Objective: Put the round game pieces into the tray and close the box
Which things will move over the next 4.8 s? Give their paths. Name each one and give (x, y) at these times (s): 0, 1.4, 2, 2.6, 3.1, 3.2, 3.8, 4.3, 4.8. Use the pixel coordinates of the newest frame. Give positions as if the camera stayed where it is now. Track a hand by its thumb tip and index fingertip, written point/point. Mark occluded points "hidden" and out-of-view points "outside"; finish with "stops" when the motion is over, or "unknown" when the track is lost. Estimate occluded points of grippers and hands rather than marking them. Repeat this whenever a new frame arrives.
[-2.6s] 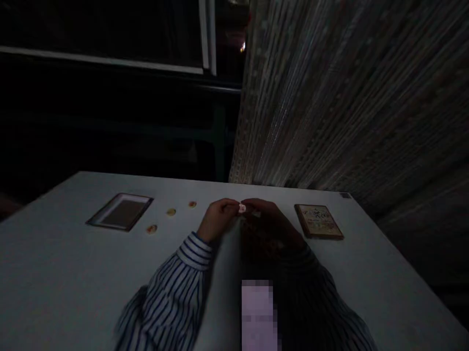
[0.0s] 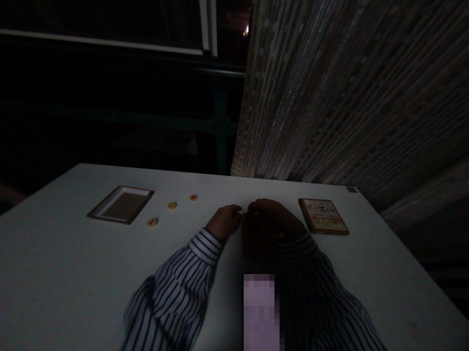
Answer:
left hand: (240, 214)/(244, 209) (240, 218)/(246, 215) (240, 218)/(246, 214) (240, 218)/(246, 214) (240, 217)/(244, 212) (240, 217)/(244, 212) (238, 235)/(242, 226) stops

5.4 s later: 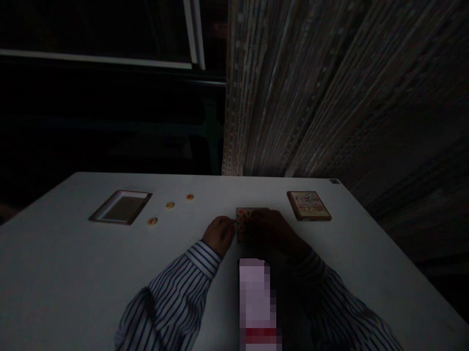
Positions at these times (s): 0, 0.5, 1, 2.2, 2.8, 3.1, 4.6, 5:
left hand: (231, 227)/(236, 222) (234, 233)/(237, 225) (235, 233)/(238, 225) (236, 241)/(239, 234) (233, 235)/(236, 230) (233, 234)/(236, 227) (236, 239)/(241, 232) (236, 238)/(240, 232)
right hand: (251, 228)/(249, 222) (255, 239)/(250, 228) (249, 241)/(243, 229) (251, 244)/(243, 236) (255, 237)/(250, 229) (271, 226)/(267, 218) stops

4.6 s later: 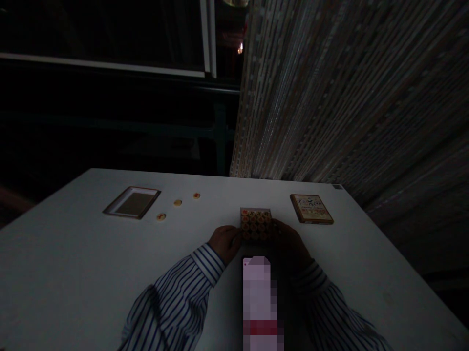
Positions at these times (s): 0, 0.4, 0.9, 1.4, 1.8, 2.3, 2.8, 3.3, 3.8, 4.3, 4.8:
round wooden game piece: (161, 215) (161, 215) (161, 215) (161, 215) (161, 215) (161, 215) (162, 216) (158, 214) (159, 218) (168, 217) (188, 213)
left hand: (241, 237)/(245, 232) (241, 237)/(245, 231) (222, 228)/(226, 223) (174, 223)/(175, 217) (155, 223)/(154, 215) (153, 223)/(158, 213) (153, 224)/(159, 212) (150, 219)/(153, 210) (153, 217)/(160, 214) (164, 218)/(168, 213) (189, 219)/(188, 209)
right hand: (273, 228)/(267, 219) (274, 229)/(268, 220) (274, 214)/(269, 206) (225, 208)/(221, 203) (192, 214)/(189, 212) (166, 221)/(168, 215) (160, 219)/(164, 217) (158, 217)/(158, 215) (160, 222)/(157, 217) (170, 223)/(168, 215) (191, 219)/(187, 211)

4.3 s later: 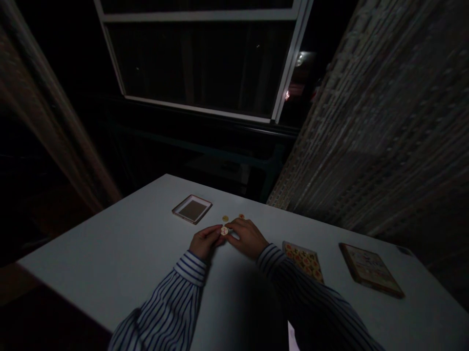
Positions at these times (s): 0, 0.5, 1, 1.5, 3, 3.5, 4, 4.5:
round wooden game piece: (224, 230) (244, 232) (256, 234) (267, 235) (292, 233) stops
left hand: (222, 230)/(223, 226) (245, 238)/(242, 228) (258, 240)/(254, 230) (271, 242)/(266, 232) (293, 234)/(290, 229) (298, 231)/(295, 228) (296, 233)/(294, 230) (295, 234)/(293, 231)
right hand: (226, 236)/(224, 228) (246, 238)/(242, 230) (258, 241)/(253, 231) (269, 242)/(265, 233) (294, 240)/(290, 230) (298, 237)/(295, 229) (297, 238)/(293, 230) (296, 241)/(293, 232)

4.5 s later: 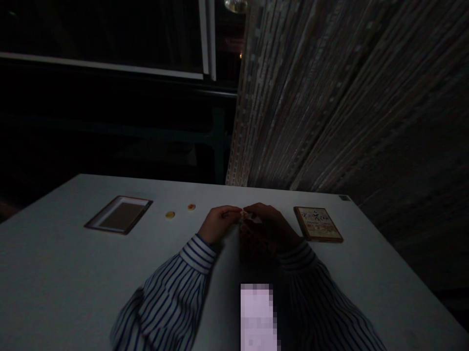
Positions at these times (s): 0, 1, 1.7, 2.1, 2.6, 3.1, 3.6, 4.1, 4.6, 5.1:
left hand: (243, 215)/(243, 211) (239, 227)/(244, 223) (239, 229)/(244, 227) (238, 229)/(244, 227) (239, 229)/(244, 228) (238, 229)/(243, 227) (238, 229)/(245, 227) (238, 229)/(244, 226) (237, 226)/(243, 224) (235, 220)/(240, 217)
right hand: (246, 222)/(242, 213) (258, 226)/(256, 224) (256, 227)/(257, 228) (256, 229)/(256, 228) (256, 229)/(257, 230) (256, 228)/(257, 229) (256, 229)/(257, 230) (258, 228)/(258, 227) (259, 225)/(258, 224) (260, 221)/(258, 220)

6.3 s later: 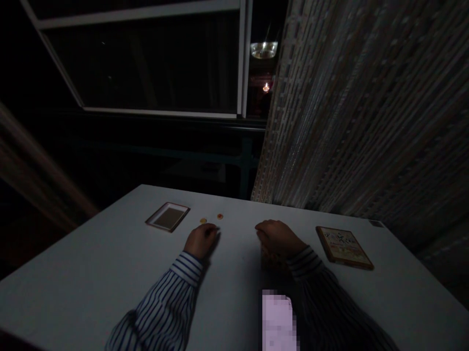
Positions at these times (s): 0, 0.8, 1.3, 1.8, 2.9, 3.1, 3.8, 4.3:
round wooden game piece: (203, 220) (203, 220) (203, 221) (202, 223) (198, 218) (197, 218) (221, 219) (243, 219)
left hand: (216, 231)/(217, 228) (203, 223)/(202, 216) stops
right hand: (259, 232)/(256, 231) (222, 229)/(221, 228) (216, 229)/(214, 226) (216, 231)/(214, 228) (220, 236)/(220, 235) (226, 233)/(225, 233) (252, 231)/(247, 221) (272, 229)/(266, 219)

